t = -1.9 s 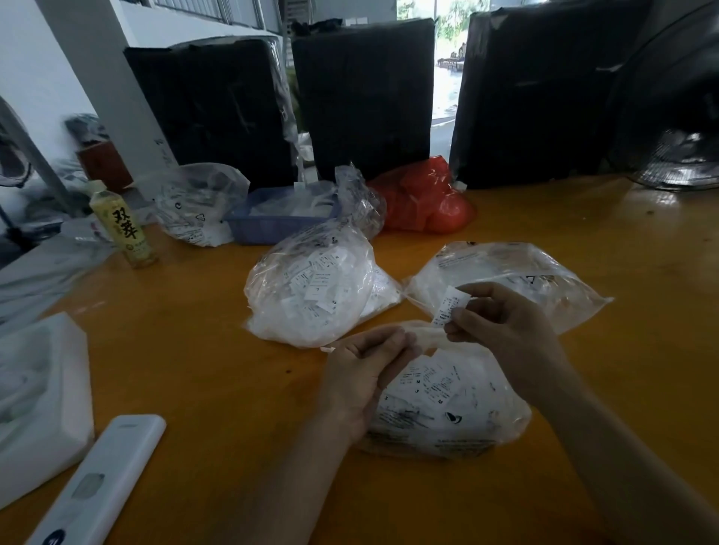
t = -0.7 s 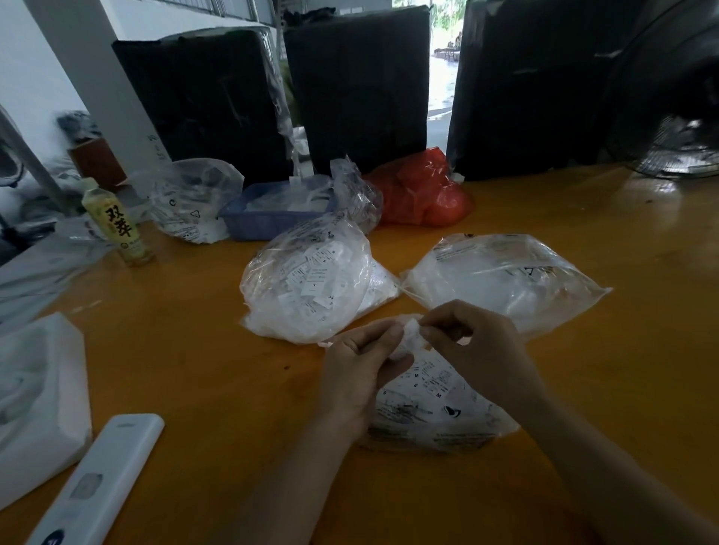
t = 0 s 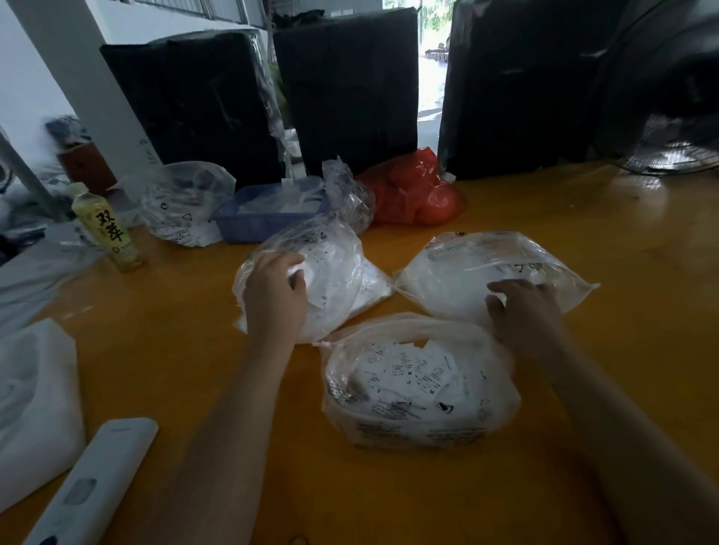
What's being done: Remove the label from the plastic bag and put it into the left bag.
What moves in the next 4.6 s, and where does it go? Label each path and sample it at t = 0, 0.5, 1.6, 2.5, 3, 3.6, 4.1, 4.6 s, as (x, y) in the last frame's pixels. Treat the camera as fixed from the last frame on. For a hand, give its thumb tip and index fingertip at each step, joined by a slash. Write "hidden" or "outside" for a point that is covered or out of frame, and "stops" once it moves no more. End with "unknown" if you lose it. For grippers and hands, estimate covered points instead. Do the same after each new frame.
left hand: (296, 270)/(297, 254) (316, 280)/(339, 264) (379, 322)/(400, 316) (391, 323)/(397, 320) (382, 325)/(375, 320) (381, 322)/(384, 314) (397, 327)/(401, 319) (396, 324)/(400, 319)
right hand: (490, 293)/(487, 284) (480, 308)/(482, 300) (483, 294)/(481, 293) (410, 327)/(412, 324) (401, 375)/(396, 349) (436, 306)/(434, 292) (438, 300)/(438, 295) (433, 304)/(435, 298)

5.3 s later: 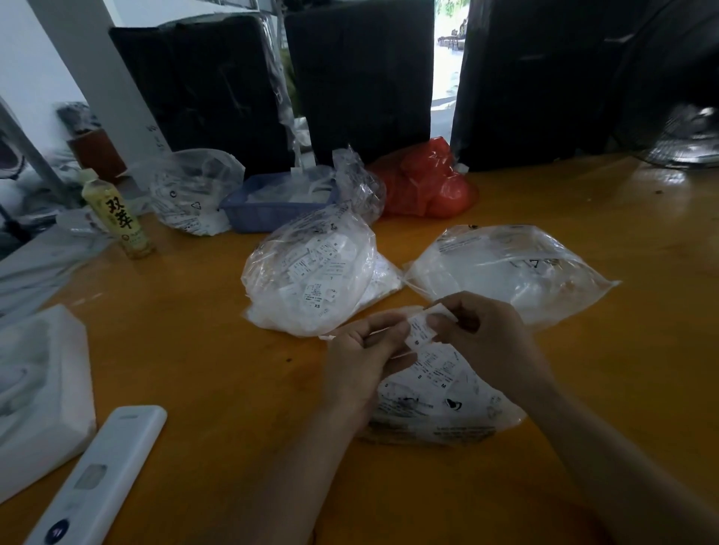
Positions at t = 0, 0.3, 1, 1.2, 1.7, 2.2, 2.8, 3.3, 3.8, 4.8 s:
white printed label: (424, 325) (413, 329) (312, 254) hidden hidden hidden hidden hidden hidden hidden
white printed label: hidden hidden hidden hidden hidden hidden hidden hidden (430, 320) (450, 289)
left hand: (408, 324)/(408, 314) (403, 319)/(401, 312) (306, 259)/(303, 240) (336, 263)/(342, 253) (349, 272)/(361, 253) (392, 322)/(416, 321) (417, 319)/(426, 321) (399, 323)/(395, 312) (396, 314)/(395, 304) (411, 321)/(422, 314)
right hand: (431, 318)/(429, 311) (429, 317)/(430, 312) (510, 278)/(509, 274) (501, 292)/(504, 281) (496, 298)/(499, 284) (503, 278)/(502, 274) (439, 309)/(435, 277) (429, 364)/(416, 343) (448, 306)/(449, 314) (447, 298)/(470, 275)

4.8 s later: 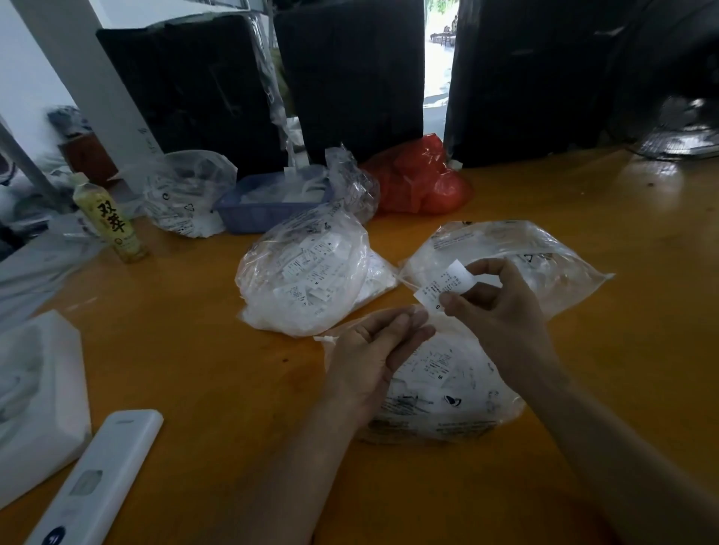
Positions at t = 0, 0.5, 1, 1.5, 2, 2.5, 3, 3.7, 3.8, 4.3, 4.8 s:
white printed label: (444, 285) (437, 294) (443, 290) (430, 308) (413, 322) (409, 301) (319, 243) hidden hidden hidden hidden
left hand: (406, 318)/(417, 311) (408, 318)/(414, 311) (407, 319)/(416, 310) (402, 318)/(405, 311) (400, 314)/(405, 307) (398, 312)/(396, 288) (328, 258)/(331, 250) (321, 244)/(341, 228) (347, 253)/(368, 242) (425, 315)/(426, 311) (414, 321)/(408, 315)
right hand: (441, 295)/(464, 270) (434, 300)/(461, 281) (440, 295)/(452, 290) (430, 312)/(433, 310) (428, 311)/(434, 304) (447, 292)/(446, 287) (487, 275)/(485, 278) (497, 288)/(497, 287) (500, 276)/(502, 277) (441, 309)/(436, 322) (435, 306)/(437, 313)

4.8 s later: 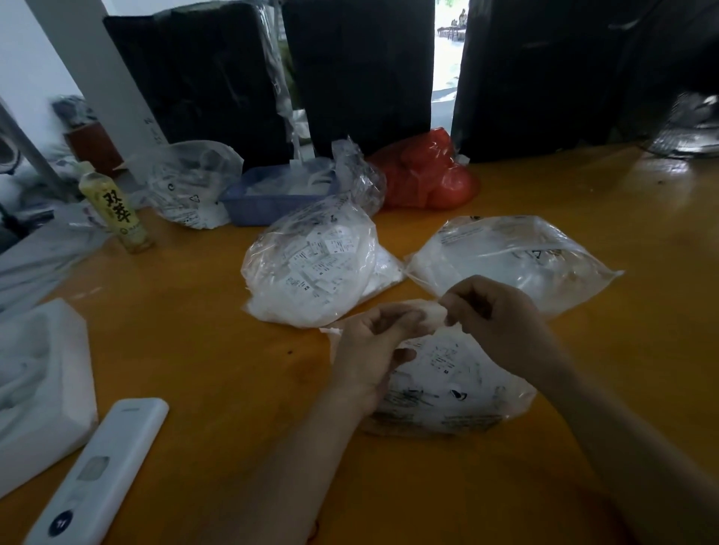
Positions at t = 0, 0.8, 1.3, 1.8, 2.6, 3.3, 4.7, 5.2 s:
white printed label: hidden hidden (473, 294) (453, 304) (452, 305) (452, 303) (420, 324) (422, 317)
left hand: (422, 314)/(415, 308) (406, 313)/(412, 308) (410, 315)/(419, 309) (417, 320)/(426, 311) (420, 319)/(428, 313) (424, 325)/(431, 314) (411, 313)/(417, 307) (416, 321)/(413, 296)
right hand: (443, 300)/(445, 307) (450, 379)/(443, 353) (468, 284)/(465, 279) (457, 297)/(447, 289) (458, 297)/(447, 289) (458, 296)/(448, 289) (431, 314)/(433, 295) (438, 309)/(437, 297)

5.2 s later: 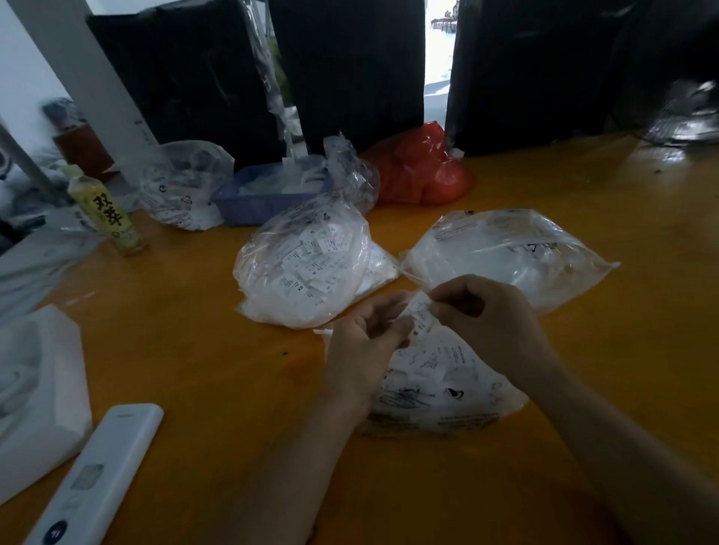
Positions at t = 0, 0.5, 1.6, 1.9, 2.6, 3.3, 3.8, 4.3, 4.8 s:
white printed label: (417, 315) (301, 242) hidden hidden hidden hidden hidden hidden hidden
white printed label: hidden hidden hidden hidden hidden (441, 286) (437, 293) (420, 321) (404, 326)
left hand: (410, 319)/(407, 293) (293, 246)/(298, 227) (395, 294)/(403, 282) (432, 303)/(436, 306) (396, 315)/(391, 308) (396, 315)/(394, 310) (395, 315)/(393, 308) (404, 317)/(399, 310) (402, 310)/(399, 306)
right hand: (433, 307)/(431, 295) (506, 280)/(504, 264) (489, 263)/(489, 277) (439, 312)/(439, 323) (429, 367)/(426, 346) (460, 289)/(450, 284) (453, 300)/(447, 280) (433, 317)/(423, 287) (413, 314)/(411, 306)

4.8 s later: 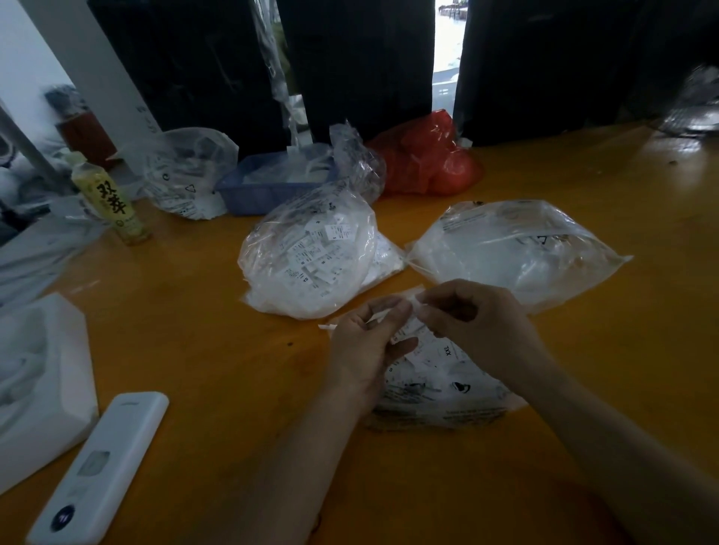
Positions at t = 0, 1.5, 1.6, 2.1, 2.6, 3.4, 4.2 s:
left hand: (410, 302)/(406, 298) (357, 262)/(377, 256) (377, 283)/(399, 278) (390, 297)/(405, 291) (410, 295)/(421, 291) (407, 298)/(403, 283) (425, 307)/(426, 299)
right hand: (421, 305)/(419, 298) (491, 283)/(493, 275) (501, 273)/(502, 270) (496, 254)/(495, 264) (451, 294)/(445, 286) (415, 322)/(417, 320) (431, 299)/(438, 310)

